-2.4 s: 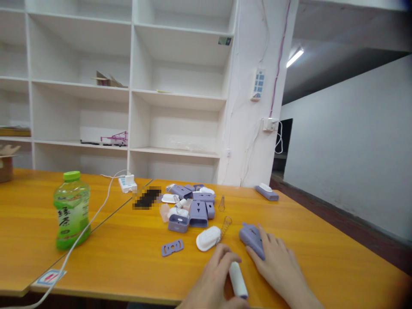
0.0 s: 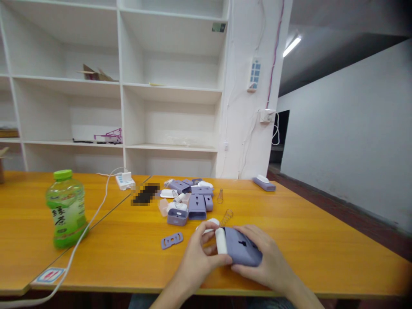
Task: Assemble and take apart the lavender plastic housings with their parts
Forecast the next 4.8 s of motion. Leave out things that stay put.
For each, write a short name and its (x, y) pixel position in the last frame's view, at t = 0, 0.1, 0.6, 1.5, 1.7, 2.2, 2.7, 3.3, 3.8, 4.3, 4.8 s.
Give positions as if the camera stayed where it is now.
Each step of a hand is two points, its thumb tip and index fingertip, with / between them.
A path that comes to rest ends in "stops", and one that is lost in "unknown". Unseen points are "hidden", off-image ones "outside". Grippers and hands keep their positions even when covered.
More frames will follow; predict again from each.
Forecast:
lavender housing with keyhole slot: (243, 248) (242, 248) (239, 250) (238, 251) (238, 251) (301, 208) (294, 212) (288, 213) (278, 212) stops
white roller: (221, 242) (221, 242) (218, 244) (218, 247) (217, 249) (284, 195) (277, 199) (271, 200) (260, 200) stops
left hand: (234, 260)/(219, 231) (226, 242)/(217, 230) (226, 241)/(221, 233) (221, 235)/(221, 226) (219, 225)/(229, 226) (105, 183)/(143, 213) (146, 183)/(160, 194) (181, 218)/(166, 203) (184, 219)/(171, 203) (170, 207)/(164, 201) (164, 208)/(165, 207)
right hand: (237, 266)/(234, 229) (236, 265)/(235, 229) (234, 262)/(234, 230) (234, 262)/(231, 231) (233, 263)/(229, 233) (289, 213)/(307, 196) (283, 214)/(296, 197) (278, 217)/(290, 199) (268, 217)/(278, 197) (270, 217)/(281, 198) (267, 218)/(277, 198)

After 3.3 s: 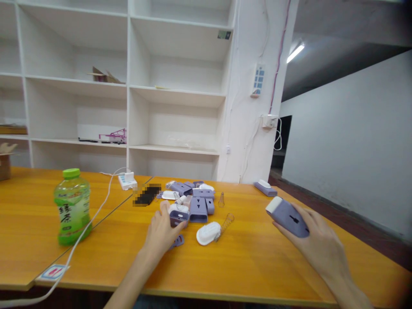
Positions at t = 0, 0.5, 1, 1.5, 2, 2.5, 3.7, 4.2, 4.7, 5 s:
lavender housing with keyhole slot: (290, 219) (281, 218) (283, 219) (280, 219) (275, 222) (262, 232) (253, 260) (258, 264) (260, 272) (257, 268)
white roller: (274, 205) (263, 205) (265, 205) (262, 205) (256, 209) (239, 222) (221, 249) (225, 254) (226, 259) (222, 251)
translucent plastic cap: hidden hidden (167, 208) (161, 211) (160, 216) (163, 214) (214, 251) (219, 255) (224, 263) (221, 255)
left hand: (182, 220)/(168, 205) (186, 221)/(173, 205) (172, 209)/(166, 203) (167, 210)/(167, 208) (167, 214)/(167, 209) (169, 226)/(169, 207) (224, 303)/(221, 238) outside/(216, 222) outside/(217, 223) (228, 308)/(220, 223)
right hand: (280, 223)/(292, 205) (270, 223)/(281, 203) (272, 223)/(283, 204) (269, 224)/(279, 204) (265, 228)/(273, 205) (252, 245)/(255, 211) (241, 286)/(239, 225) (246, 289)/(243, 226) (245, 296)/(245, 228) (238, 288)/(240, 225)

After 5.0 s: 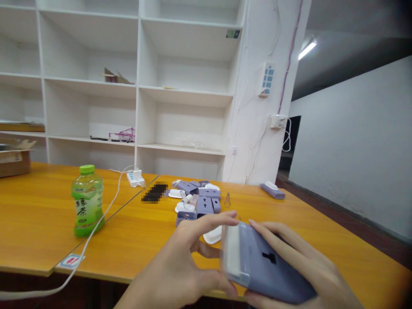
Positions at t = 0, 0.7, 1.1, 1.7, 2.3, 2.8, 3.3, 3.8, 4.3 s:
lavender housing with keyhole slot: (274, 268) (272, 254) (248, 240) (257, 236) (265, 233) stops
translucent plastic cap: (233, 254) (264, 230) (269, 231) (276, 233) (281, 235) stops
flat lavender slotted plate: (181, 239) (181, 239) (183, 238) (186, 235) (222, 242) (274, 218) (263, 228) (240, 232) (235, 229)
metal wire spring: (234, 223) (234, 223) (234, 223) (234, 223) (234, 223) (237, 221) (228, 198) (232, 230) (225, 224)
left hand: (242, 306)/(231, 223) (174, 249)/(184, 231) (187, 244)/(197, 229) (178, 236)/(184, 234) (222, 248)/(226, 249) (236, 228)/(235, 223) (226, 207)/(229, 202) (244, 241)/(237, 214) (236, 223)/(237, 223)
right hand: (249, 288)/(252, 226) (265, 239)/(272, 233) (250, 258)/(242, 234) (255, 249)/(246, 228) (237, 252)/(226, 237) (282, 224)/(282, 229) (274, 230)/(268, 227) (250, 234)/(240, 226) (243, 254)/(240, 226)

